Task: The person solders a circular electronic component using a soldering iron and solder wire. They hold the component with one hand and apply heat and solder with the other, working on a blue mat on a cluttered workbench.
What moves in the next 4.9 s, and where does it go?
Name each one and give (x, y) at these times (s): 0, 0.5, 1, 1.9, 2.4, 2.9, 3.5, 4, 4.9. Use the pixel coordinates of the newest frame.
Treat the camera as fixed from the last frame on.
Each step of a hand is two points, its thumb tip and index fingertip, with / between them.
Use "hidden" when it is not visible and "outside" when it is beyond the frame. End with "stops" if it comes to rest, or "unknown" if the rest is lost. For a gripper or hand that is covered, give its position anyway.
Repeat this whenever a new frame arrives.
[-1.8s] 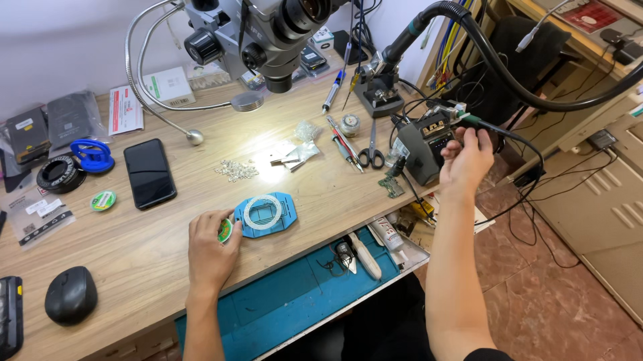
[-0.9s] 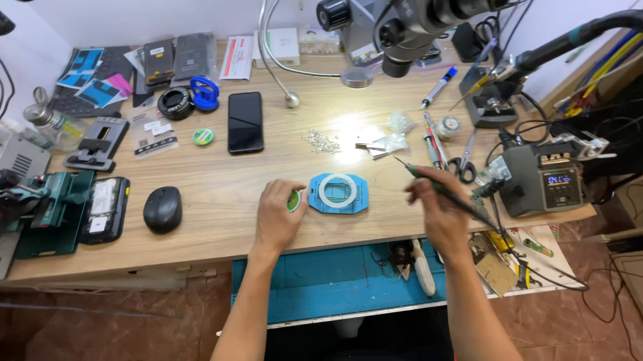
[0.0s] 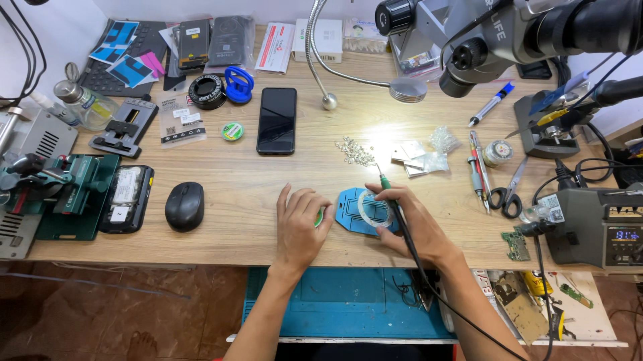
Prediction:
green and black soldering iron: (393, 201) (406, 199) (399, 202) (397, 227) (395, 236) (392, 235) (392, 235) (392, 235) (392, 209)
white solder wire spool with green label: (316, 216) (319, 221) (320, 223) (325, 232) hidden hidden hidden hidden (313, 223)
left hand: (330, 206)/(329, 206) (340, 212)/(342, 208) (345, 215)/(345, 210) (343, 224)/(346, 221) (343, 221)/(347, 219) (345, 221)/(348, 220) (345, 220)/(348, 220) (347, 219)/(349, 218) (331, 206)/(329, 193)
right hand: (375, 229)/(373, 198) (397, 214)/(393, 189) (391, 222)/(388, 196) (390, 225)/(388, 211) (386, 229)/(390, 226) (383, 228)/(386, 226) (383, 229)/(386, 225) (382, 228)/(385, 224) (360, 235)/(380, 194)

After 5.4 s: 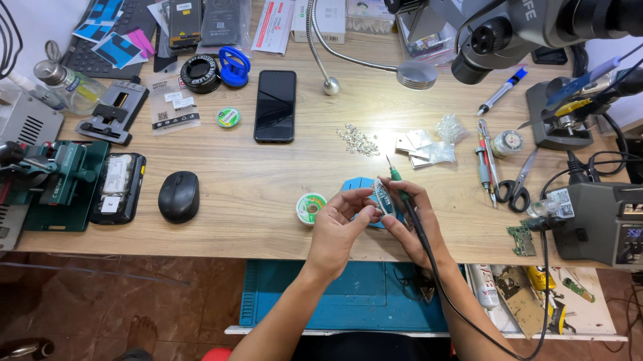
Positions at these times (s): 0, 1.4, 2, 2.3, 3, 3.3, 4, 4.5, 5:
green and black soldering iron: (404, 196) (409, 229) (406, 230) (405, 230) (403, 230) (403, 231) (402, 231) (413, 205) (430, 200)
white LED ring board: (383, 198) (380, 200) (379, 200) (378, 200) (377, 200) (377, 200) (378, 200) (381, 204) (395, 190)
left hand: (372, 209)/(370, 191) (359, 209)/(366, 182) (358, 207)/(365, 181) (359, 206)/(365, 181) (358, 207)/(366, 180) (357, 207)/(365, 181) (358, 207)/(366, 182) (358, 205)/(369, 182) (361, 182)/(366, 171)
right hand: (381, 217)/(391, 183) (399, 223)/(400, 217) (393, 225)/(395, 220) (393, 224)/(395, 218) (392, 226)/(393, 220) (391, 227)/(393, 220) (391, 228)/(393, 222) (384, 217)/(394, 193) (387, 212)/(415, 178)

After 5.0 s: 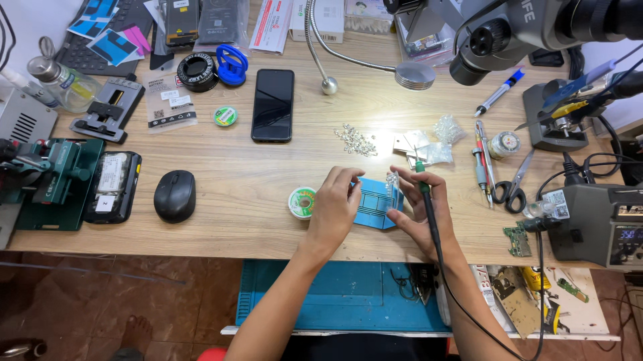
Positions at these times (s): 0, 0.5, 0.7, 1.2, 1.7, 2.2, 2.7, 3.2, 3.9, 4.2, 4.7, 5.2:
green and black soldering iron: (427, 201) (407, 196) (401, 199) (416, 218) (404, 231) stops
white LED ring board: (393, 191) (382, 198) (380, 201) (375, 202) (375, 201) (375, 202) (375, 202) (375, 202) (376, 204) stops
left hand: (358, 183)/(363, 171) (372, 198)/(373, 176) (369, 201)/(370, 181) (360, 204)/(364, 185) (358, 206)/(362, 186) stops
right hand: (384, 213)/(413, 179) (373, 220)/(391, 191) (370, 226)/(380, 194) (410, 213)/(407, 199) (394, 224)/(400, 219) (396, 223)/(399, 222) stops

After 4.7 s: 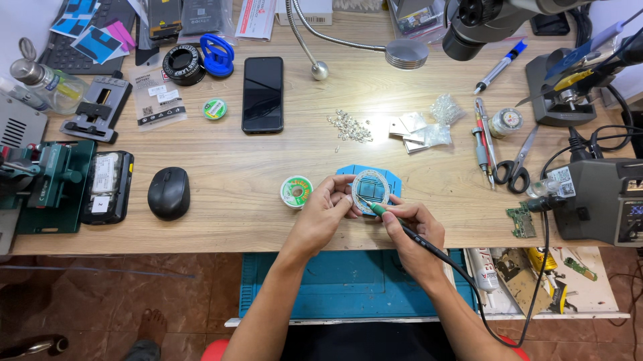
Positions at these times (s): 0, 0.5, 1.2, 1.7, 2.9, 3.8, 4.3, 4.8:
green and black soldering iron: (396, 223) (397, 222) (403, 190) (396, 187) (413, 211) (402, 213) stops
left hand: (350, 198)/(357, 176) (351, 197)/(359, 179) (368, 192)/(368, 174) (358, 196)/(356, 171) stops
right hand: (384, 215)/(387, 213) (386, 214)/(390, 211) (365, 213)/(383, 182) (364, 216)/(380, 182) (401, 205)/(402, 197) (391, 207)/(396, 199) stops

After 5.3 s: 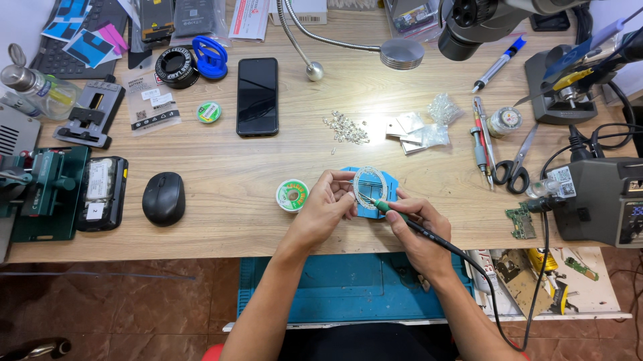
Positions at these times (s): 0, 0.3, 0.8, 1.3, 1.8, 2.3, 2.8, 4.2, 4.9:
green and black soldering iron: (400, 217) (400, 217) (400, 219) (403, 216) (402, 215) (398, 217) (403, 218) (406, 180) (397, 216)
right hand: (387, 212)/(390, 204) (387, 213)/(391, 206) (385, 216)/(388, 210) (393, 211)/(394, 206) (387, 212)/(389, 204) (384, 214)/(387, 205) (392, 212)/(395, 205) (390, 187)/(392, 153) (385, 214)/(392, 204)

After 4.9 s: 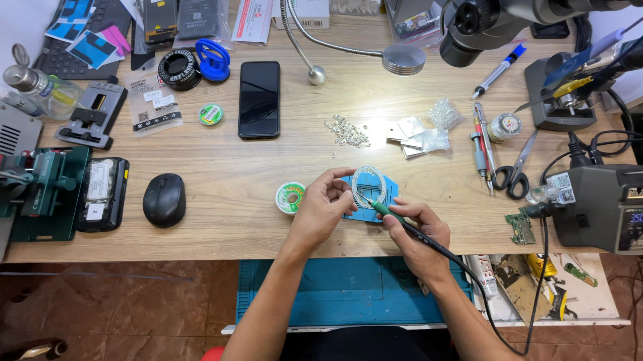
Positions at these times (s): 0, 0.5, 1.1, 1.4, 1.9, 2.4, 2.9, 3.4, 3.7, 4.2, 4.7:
green and black soldering iron: (398, 220) (397, 219) (398, 218) (398, 218) (408, 204) (407, 218) (399, 226) (392, 227) (391, 221) stops
white LED ring board: (368, 188) (369, 186) (369, 187) (369, 186) (355, 184) (353, 176) (354, 179) (355, 181) (354, 183) (363, 186) (364, 185)
left hand: (350, 196)/(357, 170) (350, 194)/(356, 170) (350, 193)/(357, 168) (349, 193)/(359, 168) (347, 194)/(353, 165) (350, 185)/(352, 164) (355, 191)/(352, 189) (355, 193)/(352, 192) (353, 192)/(351, 186) stops
right hand: (386, 217)/(392, 208) (385, 217)/(391, 206) (385, 214)/(389, 206) (384, 214)/(387, 206) (398, 202)/(398, 187) (396, 214)/(399, 201) (384, 224)/(390, 213) (380, 225)/(386, 216) (376, 218)/(381, 206) (382, 218)/(386, 206) (383, 220)/(386, 211)

